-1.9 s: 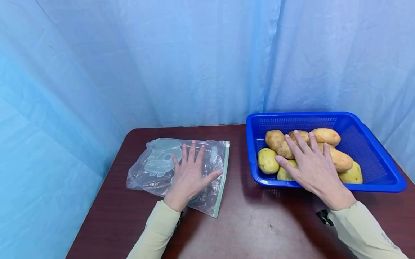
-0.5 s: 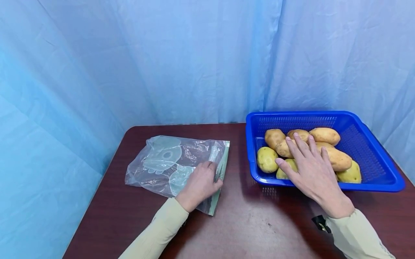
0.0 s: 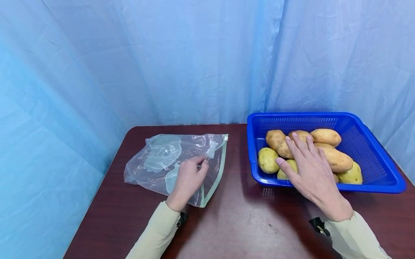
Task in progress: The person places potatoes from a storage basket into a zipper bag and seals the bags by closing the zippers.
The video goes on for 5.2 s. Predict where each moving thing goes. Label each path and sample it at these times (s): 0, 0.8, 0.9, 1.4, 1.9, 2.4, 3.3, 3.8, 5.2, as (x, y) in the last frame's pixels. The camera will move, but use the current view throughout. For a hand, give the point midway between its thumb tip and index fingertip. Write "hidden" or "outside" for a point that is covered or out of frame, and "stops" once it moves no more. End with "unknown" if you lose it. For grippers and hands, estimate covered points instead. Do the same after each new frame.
clear zipper bag with green trim: (178, 167) (188, 162) (189, 161) (194, 159) (200, 162) (201, 169) (207, 173) stops
large oblong tan potato: (334, 160) (334, 160) (334, 160) (334, 160) (334, 160) (334, 160) (334, 160) (334, 160) (332, 151)
left hand: (210, 158) (211, 151) (212, 150) (213, 150) (214, 159) (212, 159) (221, 157) (219, 158) (217, 155)
right hand: (284, 149) (254, 147) (250, 147) (241, 155) (254, 153) (258, 152) (289, 150) (326, 147) (330, 146)

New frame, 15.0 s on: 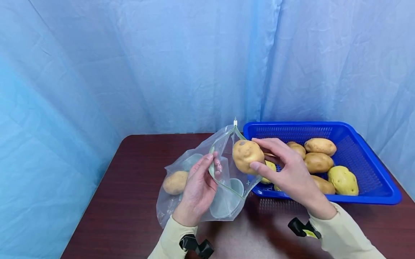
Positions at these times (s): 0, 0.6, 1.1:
light tan potato: (248, 157) (232, 175) (173, 201)
right hand: (255, 152) (254, 160) (283, 156)

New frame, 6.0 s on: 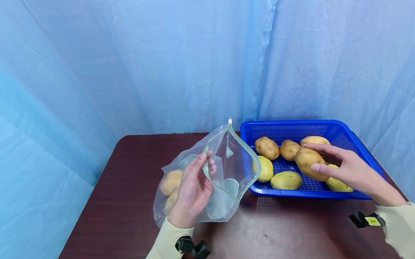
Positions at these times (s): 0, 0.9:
darker brown potato: (312, 164) (298, 155)
right hand: (309, 155) (304, 141)

